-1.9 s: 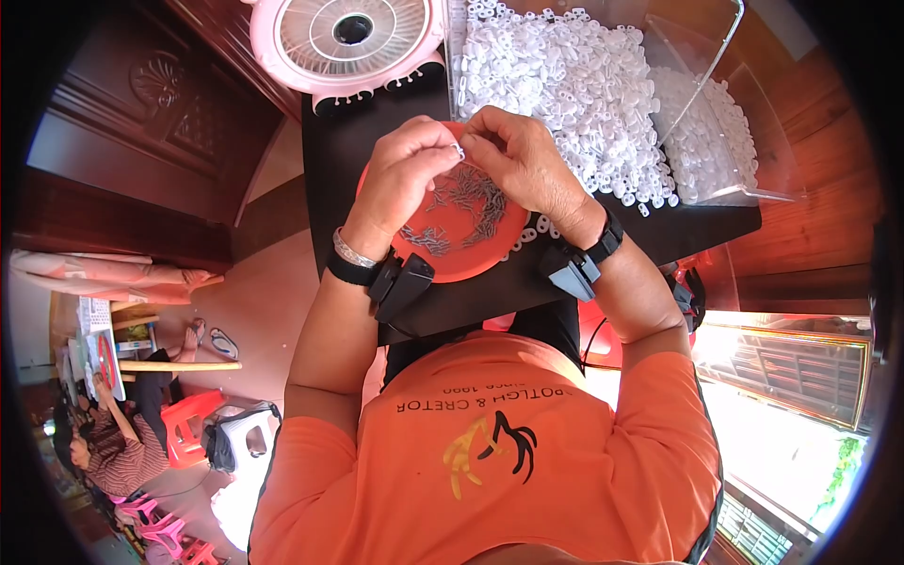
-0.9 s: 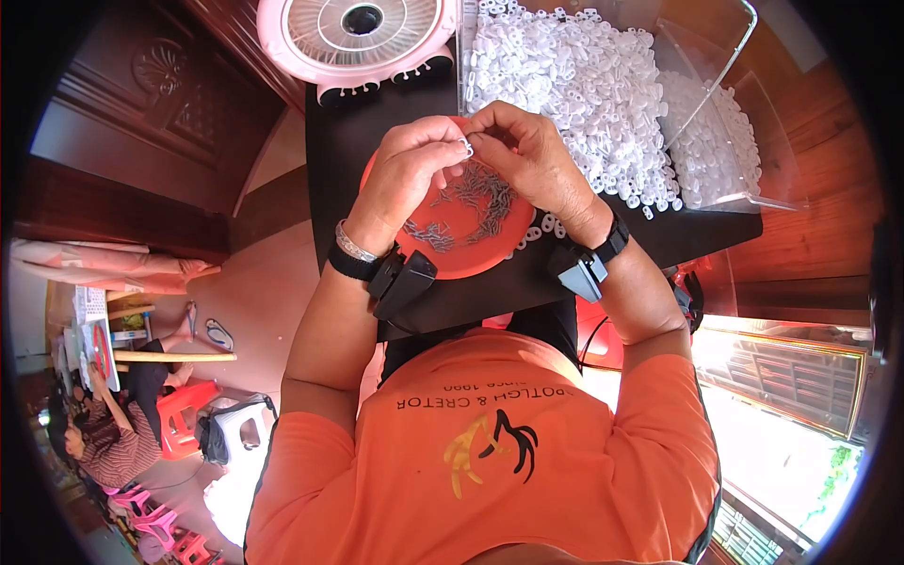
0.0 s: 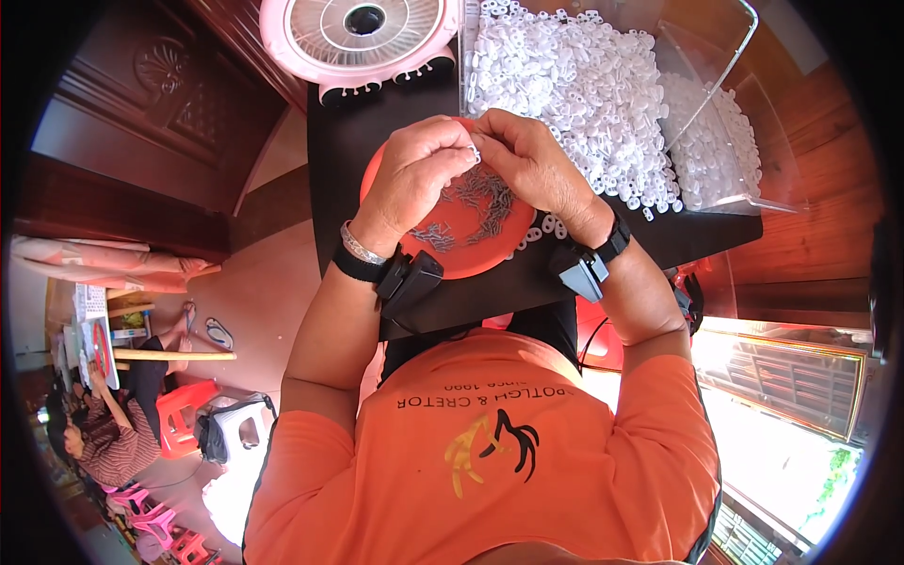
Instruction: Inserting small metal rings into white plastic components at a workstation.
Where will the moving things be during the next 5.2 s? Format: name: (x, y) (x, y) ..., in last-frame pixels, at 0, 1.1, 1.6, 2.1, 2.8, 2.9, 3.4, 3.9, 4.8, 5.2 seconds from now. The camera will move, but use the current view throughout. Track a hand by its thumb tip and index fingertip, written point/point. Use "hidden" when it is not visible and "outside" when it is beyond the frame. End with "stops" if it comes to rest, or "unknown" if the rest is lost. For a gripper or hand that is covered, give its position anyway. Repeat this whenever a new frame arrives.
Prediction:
white plastic two-hole clip: (475, 153) (456, 139) (472, 153) (469, 149) (464, 147) (468, 148) (466, 144) (477, 158) (463, 150) (466, 152)
left hand: (469, 154)/(467, 162) (449, 138)/(458, 149) (466, 155)/(463, 161) (462, 146)/(466, 161) (453, 141)/(462, 151) (459, 146)/(467, 156) (456, 139)/(468, 151) (469, 154)/(475, 166) (457, 148)/(463, 159) (460, 144)/(462, 160)

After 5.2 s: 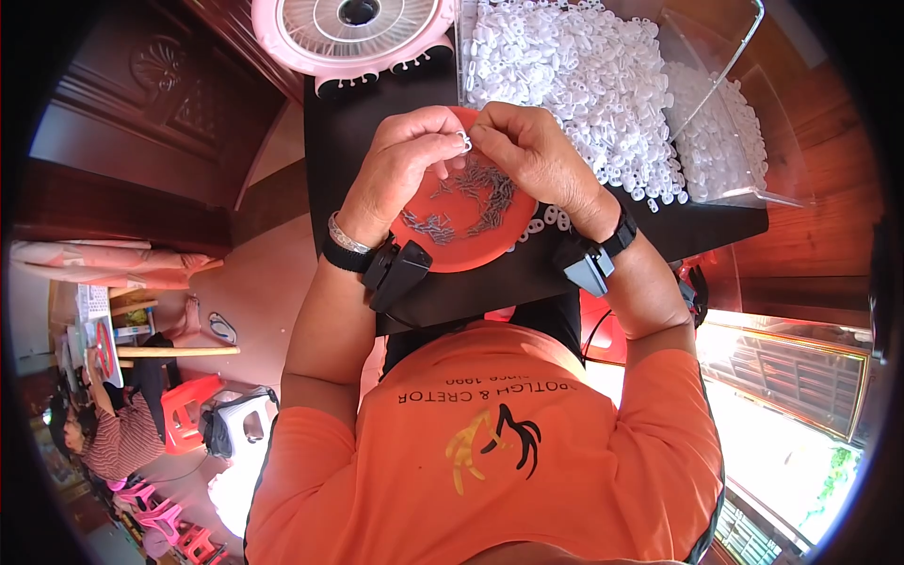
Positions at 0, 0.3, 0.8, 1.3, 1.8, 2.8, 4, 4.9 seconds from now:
white plastic two-hole clip: (465, 141) (444, 121) (459, 122) (457, 124) (467, 130) (463, 129) hidden (453, 123)
small metal pin: (472, 133) (479, 111) (472, 117) (465, 122) (472, 123) (469, 127) hidden (458, 115)
left hand: (458, 134)/(460, 149) (434, 117)/(443, 131) (455, 118)/(461, 138) (461, 129)/(459, 144) (468, 134)/(468, 147) (465, 135)/(463, 152) unknown
right hand: (476, 133)/(483, 148) (488, 119)/(487, 121) (480, 120)/(478, 125) (476, 124)/(474, 130) (482, 117)/(475, 122) (478, 126)/(477, 133) (565, 98)/(567, 93) (563, 90)/(558, 74)

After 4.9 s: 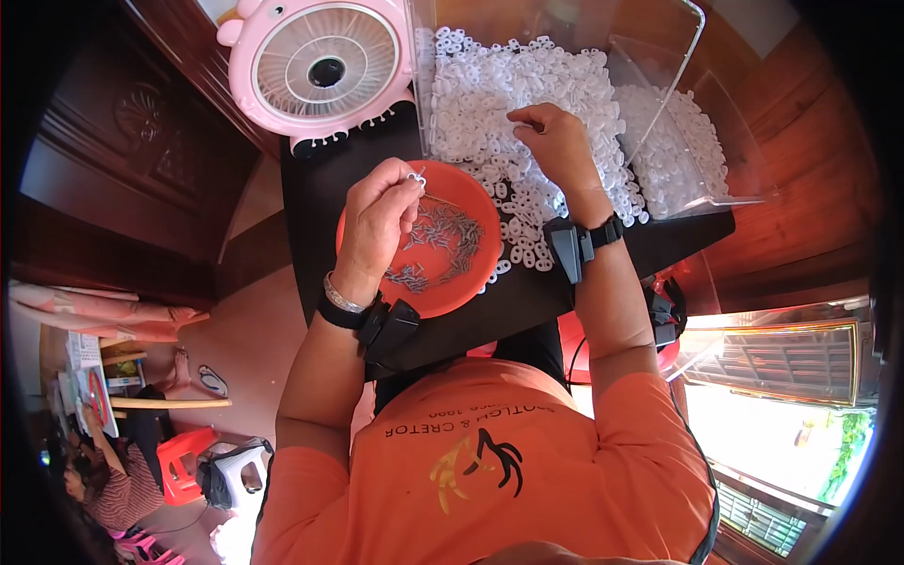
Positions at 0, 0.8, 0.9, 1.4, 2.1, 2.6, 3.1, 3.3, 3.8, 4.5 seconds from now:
white plastic two-hole clip: (418, 179) (447, 195) (442, 190) (423, 182) (423, 180) (425, 181) (429, 186) (428, 185) (425, 182) (429, 191)
white oval plastic cap: hidden (454, 181) (445, 182) (431, 178) (433, 185) (440, 163) (437, 168) (436, 170) (429, 177) (430, 185)
left hand: (416, 182)/(418, 198) (443, 199)/(446, 208) (435, 194)/(442, 204) (412, 180)/(428, 190) (415, 178)/(428, 190) (420, 181)/(426, 196) (426, 186)/(430, 204) (427, 187)/(429, 203) (426, 185)/(429, 201) (422, 177)/(436, 192)
right hand: (520, 131)/(515, 116) (455, 184)/(445, 177) (458, 180)/(447, 172) (444, 193)/(442, 171) (447, 189)/(438, 178) (454, 167)/(444, 151) (450, 173)/(441, 161) (447, 174)/(438, 164) (440, 188)/(431, 172) (429, 212)/(428, 178)

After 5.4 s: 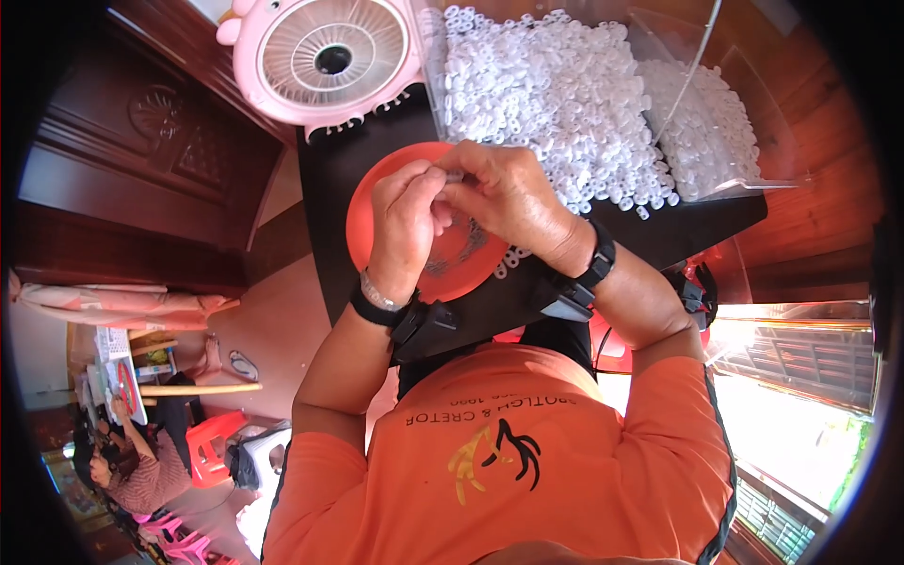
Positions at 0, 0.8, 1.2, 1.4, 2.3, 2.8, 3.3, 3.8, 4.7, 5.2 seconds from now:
white plastic two-hole clip: (452, 178) (450, 181) (447, 185) (447, 189) (623, 98) hidden hidden hidden hidden hidden
white oval plastic cap: (455, 175) (453, 177) (450, 183) (450, 187) (627, 97) hidden hidden hidden hidden hidden
left hand: (436, 167)/(457, 185) (425, 169)/(456, 174) (428, 181)/(451, 183) (426, 183)/(450, 191) (435, 180)/(456, 204) (389, 151)/(409, 167) (350, 167)/(379, 182) (376, 199)/(398, 212) (445, 217)/(457, 228) (442, 218)/(454, 224)
right hand: (447, 189)/(447, 172) (443, 200)/(447, 168) (440, 201)/(439, 179) (442, 203)/(438, 184) (620, 105)/(642, 84) (582, 122)/(576, 108) (551, 123)/(550, 123) (531, 146)/(535, 143) (462, 217)/(460, 210) (456, 210)/(454, 207)

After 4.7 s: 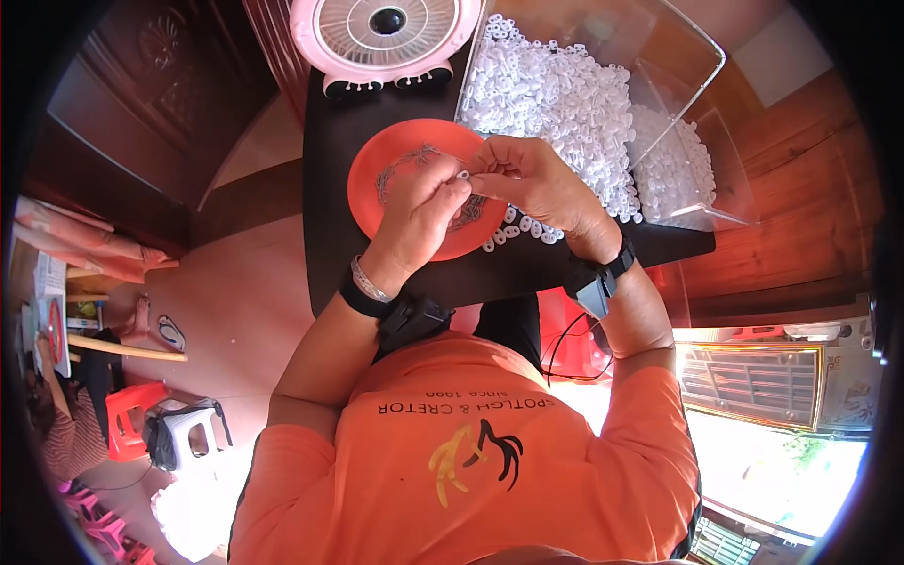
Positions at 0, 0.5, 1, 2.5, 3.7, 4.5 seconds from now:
white plastic two-hole clip: (463, 175) (458, 173) (430, 159) (419, 150) (430, 155) (459, 171)
left hand: (462, 180)/(466, 194) (457, 180)/(465, 190) (429, 164)/(434, 181) (418, 154)/(428, 170) (428, 159)/(437, 173) (455, 173)/(466, 190)
right hand: (476, 184)/(473, 179) (472, 176)/(468, 175) (502, 190)/(493, 179) (463, 189)/(467, 186) (484, 169)/(478, 160) (489, 159)/(481, 168)

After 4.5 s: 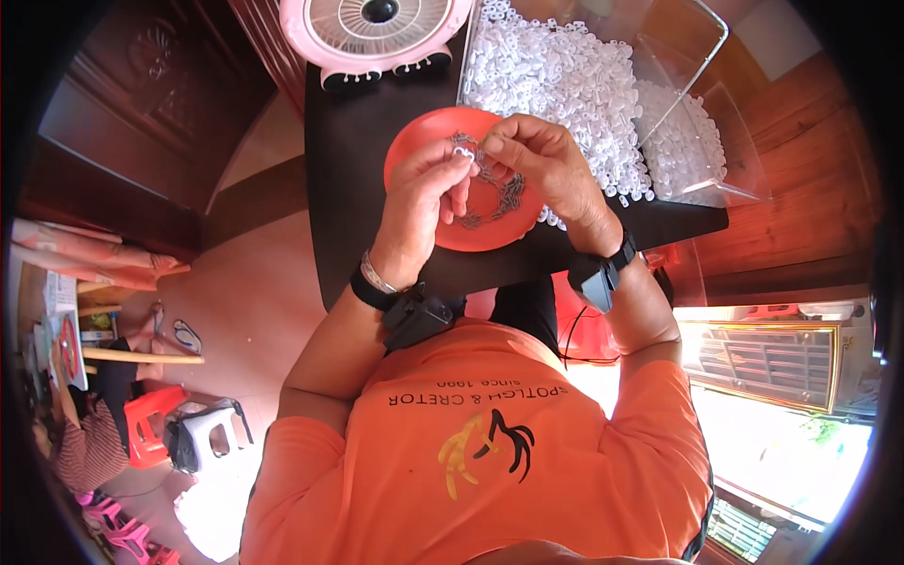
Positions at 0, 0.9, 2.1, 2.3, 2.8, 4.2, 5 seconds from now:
white plastic two-hole clip: (463, 154) (472, 166) (458, 159) (464, 161) (469, 165) (474, 176) (477, 179)
white oval plastic cap: hidden hidden (563, 223) (563, 223) (566, 226) (494, 162) (494, 162)
small metal pin: (476, 145) (478, 157) (463, 150) (470, 153) (474, 157) (479, 169) (482, 172)
left hand: (459, 156)/(472, 173) (473, 169)/(475, 192) (457, 159)/(459, 183) (463, 167)/(466, 186) (467, 169)/(470, 192) (472, 179)/(471, 200) (474, 182)/(477, 199)
right hand: (493, 140)/(485, 150) (489, 148)/(482, 161) (571, 182)/(572, 178) (570, 225)/(572, 215) (564, 232)/(572, 220) (508, 165)/(501, 155) (505, 168)/(500, 158)

